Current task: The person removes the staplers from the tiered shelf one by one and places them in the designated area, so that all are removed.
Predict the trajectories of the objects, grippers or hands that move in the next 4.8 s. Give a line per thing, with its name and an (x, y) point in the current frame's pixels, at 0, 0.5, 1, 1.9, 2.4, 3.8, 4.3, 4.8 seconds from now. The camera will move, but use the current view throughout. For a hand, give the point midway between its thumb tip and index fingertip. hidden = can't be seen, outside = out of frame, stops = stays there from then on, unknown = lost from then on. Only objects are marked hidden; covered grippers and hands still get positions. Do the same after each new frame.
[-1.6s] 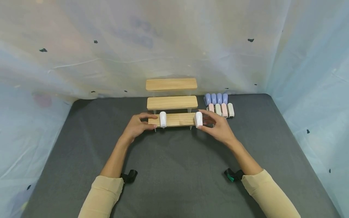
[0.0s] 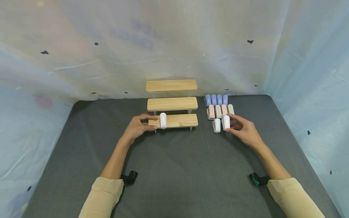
right hand: (224, 123) (223, 125) (222, 125) (224, 123) (223, 119) (197, 118) (187, 118) (179, 119)

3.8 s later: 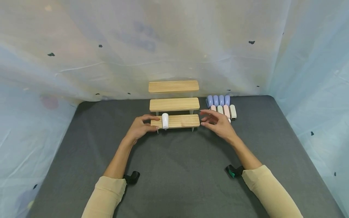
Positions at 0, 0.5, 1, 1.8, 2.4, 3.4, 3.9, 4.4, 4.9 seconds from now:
white mini stapler: (165, 121) (165, 121) (165, 121) (165, 121) (165, 121) (167, 121) (172, 121) (180, 120) (187, 120)
right hand: (198, 118) (189, 118) (181, 119) (167, 119) (161, 120) (162, 121) (167, 120) (176, 119) (183, 120)

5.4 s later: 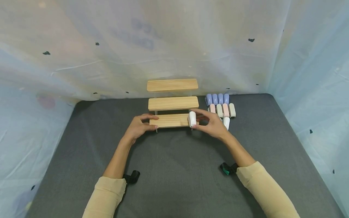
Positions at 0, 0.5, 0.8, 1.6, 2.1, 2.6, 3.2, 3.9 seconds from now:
white mini stapler: (192, 119) (201, 120) (206, 120) (221, 120) (230, 121) (234, 121) (235, 124) (233, 125)
right hand: (189, 119) (198, 120) (204, 120) (220, 120) (228, 121) (233, 122) (232, 124) (230, 125)

